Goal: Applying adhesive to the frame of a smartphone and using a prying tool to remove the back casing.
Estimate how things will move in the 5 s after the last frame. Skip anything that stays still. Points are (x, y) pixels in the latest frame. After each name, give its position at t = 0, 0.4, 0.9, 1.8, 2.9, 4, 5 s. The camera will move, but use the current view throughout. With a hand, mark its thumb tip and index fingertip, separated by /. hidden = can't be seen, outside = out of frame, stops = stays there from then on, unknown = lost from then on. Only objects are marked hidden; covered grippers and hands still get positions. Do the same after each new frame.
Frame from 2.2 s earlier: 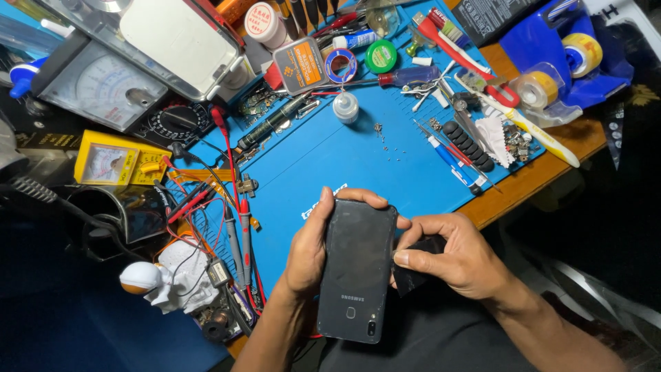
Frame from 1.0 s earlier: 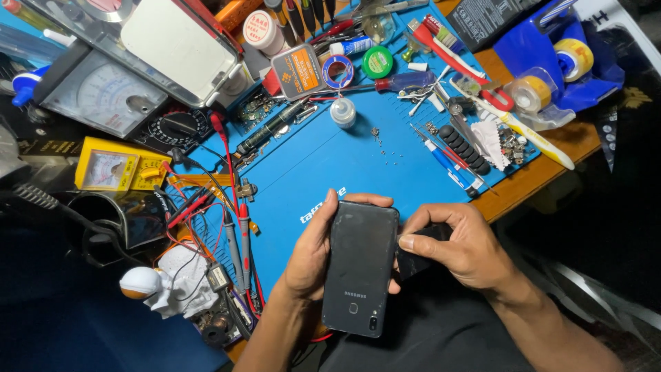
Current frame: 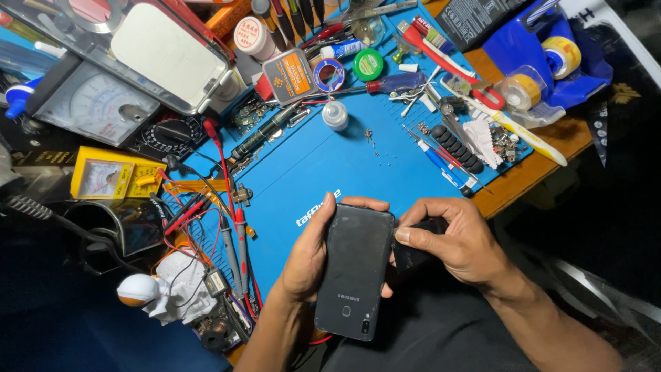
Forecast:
black smartphone body: (353, 273) (354, 275) (352, 276) (349, 280) (303, 234) (306, 237) (310, 234)
black Samsung back cover: (353, 273) (354, 275) (352, 276) (349, 280) (303, 232) (308, 235) (311, 231)
black patterned prying card: (417, 249) (419, 250) (420, 252) (422, 245) (417, 188) (418, 181) (418, 181)
left hand: (331, 196)/(395, 204) (334, 199)/(394, 210) (340, 198)/(392, 217) (344, 204)/(391, 226) (230, 211)/(263, 174) (276, 215)/(257, 182) (294, 215)/(258, 182)
right hand: (395, 233)/(400, 233) (401, 233)/(406, 233) (398, 236)/(400, 242) (398, 241)/(405, 247) (396, 225)/(394, 214) (405, 288)/(394, 222) (404, 308)/(380, 289)

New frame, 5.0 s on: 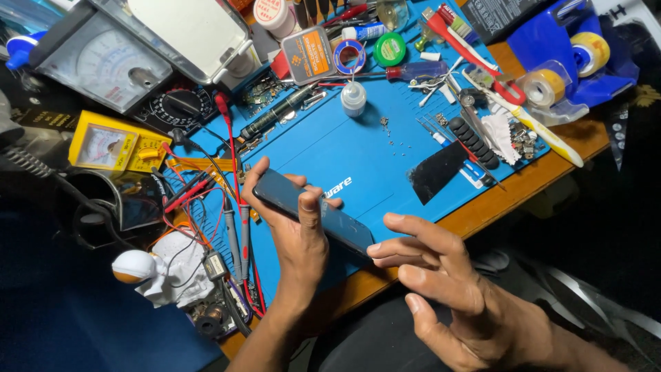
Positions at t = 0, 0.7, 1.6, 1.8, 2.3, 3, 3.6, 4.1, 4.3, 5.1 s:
black Samsung back cover: (321, 214) (319, 209) (320, 210) (323, 211) (316, 206) (319, 215) (319, 212) (312, 210) (310, 210) (309, 204)
black patterned prying card: (438, 172) (438, 172) (438, 172) (438, 172) (438, 172) (438, 172) (423, 227) (383, 254) (382, 252) (379, 267)
left hand: (307, 193)/(266, 161) (305, 195)/(265, 161) (308, 200)/(266, 162) (309, 203)/(266, 165) (348, 193)/(251, 157) (279, 184)/(272, 148) (294, 180)/(270, 149) (308, 184)/(262, 153) (311, 185)/(263, 154) (316, 188)/(262, 153)
right hand: (418, 295)/(399, 271) (410, 293)/(395, 262) (404, 293)/(384, 256) (406, 300)/(372, 273) (397, 263)/(389, 214) (452, 190)/(410, 158) (397, 252)/(428, 238) (364, 254)/(364, 223) (364, 254)/(362, 223) (357, 252)/(347, 236)

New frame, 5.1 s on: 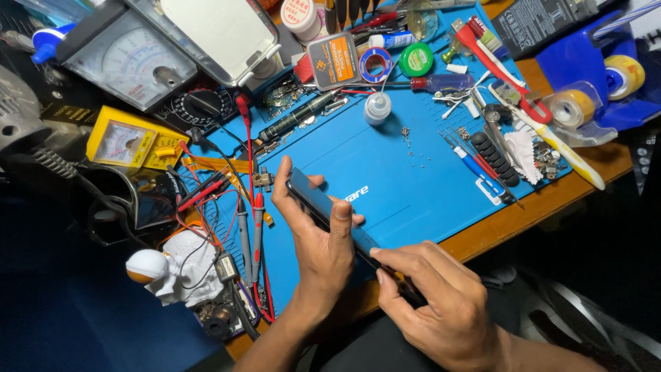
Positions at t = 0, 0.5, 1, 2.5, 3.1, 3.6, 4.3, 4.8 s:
black smartphone body: (333, 222) (332, 220) (334, 218) (335, 218) (341, 220) (330, 224) (336, 225) (347, 227)
black Samsung back cover: (332, 215) (332, 213) (335, 213) (336, 212) (342, 212) (332, 214) (338, 211) (356, 211)
black patterned prying card: (406, 286) (402, 284) (409, 278) (404, 266) (407, 256) (463, 201) (468, 198) (468, 198)
left hand: (342, 200)/(285, 159) (346, 201)/(285, 161) (352, 197)/(289, 161) (354, 198)/(296, 162) (356, 198)/(300, 157) (321, 184)/(294, 157) (323, 184)/(298, 159) (348, 203)/(312, 153)
right hand: (379, 267)/(371, 251) (378, 268)/(376, 263) (388, 250)/(386, 252) (381, 250)/(383, 256) (387, 240)/(393, 255) (431, 217)/(455, 175) (398, 256)/(397, 249) (408, 262)/(408, 246)

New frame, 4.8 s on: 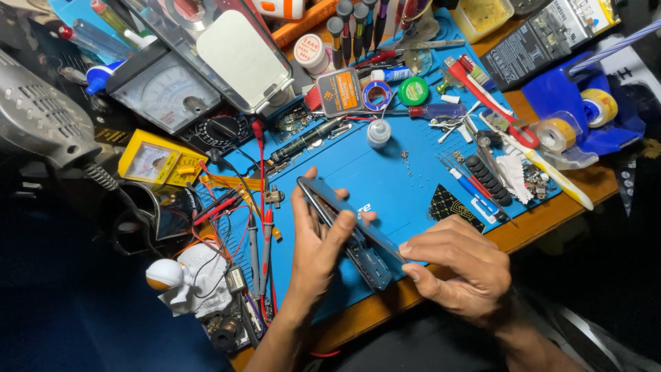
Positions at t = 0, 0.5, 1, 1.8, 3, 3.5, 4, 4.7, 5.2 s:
black smartphone body: (348, 238) (358, 262) (354, 262) (345, 276) (354, 283) (354, 280) (350, 270) (365, 243) (352, 226)
black Samsung back cover: (356, 222) (439, 230) (461, 226) (477, 197) (477, 169) (482, 165) (484, 161) (493, 167) (483, 175)
left hand: (349, 215)/(317, 171) (312, 212)/(383, 191) (308, 205)/(387, 220) (328, 209)/(408, 235) (363, 224)/(434, 240) (363, 225)/(433, 232) (350, 213)/(410, 206) (321, 187)/(401, 201) (272, 189)/(377, 180)
right hand: (403, 268)/(404, 254) (487, 243)/(470, 233) (503, 219)/(485, 223) (554, 146)/(538, 169) (475, 180)/(466, 178) (478, 176)/(478, 198) (478, 173)/(478, 197) (488, 181)/(485, 191) (474, 189)/(474, 196)

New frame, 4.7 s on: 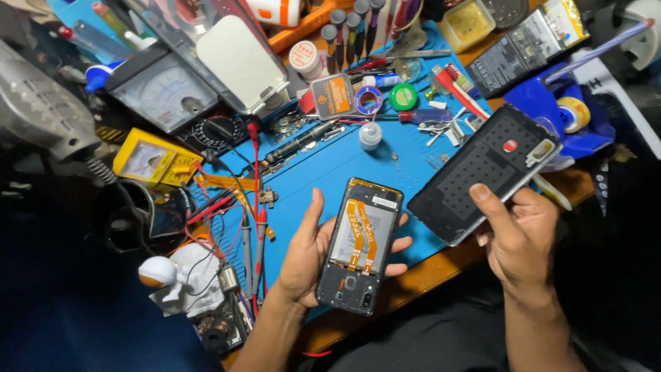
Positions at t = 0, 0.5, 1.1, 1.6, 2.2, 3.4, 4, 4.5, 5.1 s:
black smartphone body: (360, 246) (345, 230) (331, 222) (340, 221) (342, 230) (322, 223) (323, 221) (340, 222) (370, 225)
black Samsung back cover: (483, 174) (474, 181) (468, 191) (430, 219) (420, 221) (414, 229) (439, 211) (432, 208) (437, 166)
left hand: (318, 190)/(395, 206) (270, 191)/(372, 185) (251, 195)/(352, 173) (261, 194)/(358, 175) (263, 195)/(359, 174) (249, 203)/(327, 164) (315, 209)/(343, 193) (351, 210)/(356, 195) (387, 244)/(361, 207)
right hand: (478, 187)/(476, 196) (465, 194)/(465, 201) (466, 202)/(459, 194) (434, 226)/(422, 222) (426, 230)/(415, 210) (428, 230)/(408, 217) (454, 209)/(424, 202) (448, 213)/(420, 201) (459, 185)/(408, 173)

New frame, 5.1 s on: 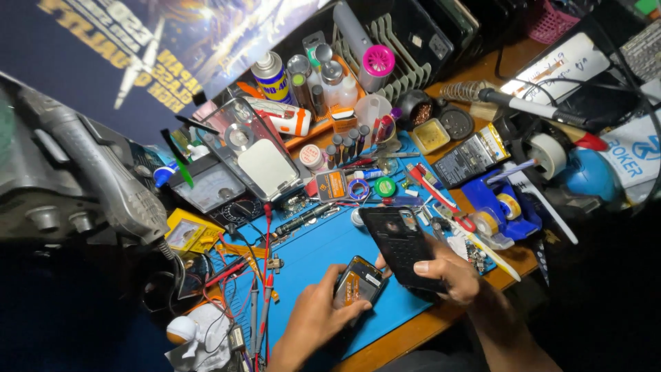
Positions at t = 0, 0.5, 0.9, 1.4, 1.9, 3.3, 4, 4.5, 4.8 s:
black Samsung back cover: (404, 249) (361, 183) (367, 171) (375, 187) (391, 178) (394, 154) (367, 171) (399, 142) (403, 137)
left hand: (371, 307)/(350, 273) (373, 301)/(351, 260) (330, 195)/(327, 162) (349, 171)/(339, 162) (367, 181)/(357, 174) (368, 184)/(362, 164) (347, 158)/(332, 187) (376, 183)/(361, 131) (376, 176)/(365, 138)
right hand: (418, 265)/(384, 252) (362, 230)/(357, 126) (352, 234)/(355, 77) (387, 153)/(386, 113) (403, 132)/(409, 92) (412, 109)/(408, 71) (375, 139)/(380, 88) (417, 105)/(436, 53) (422, 102)/(446, 50)

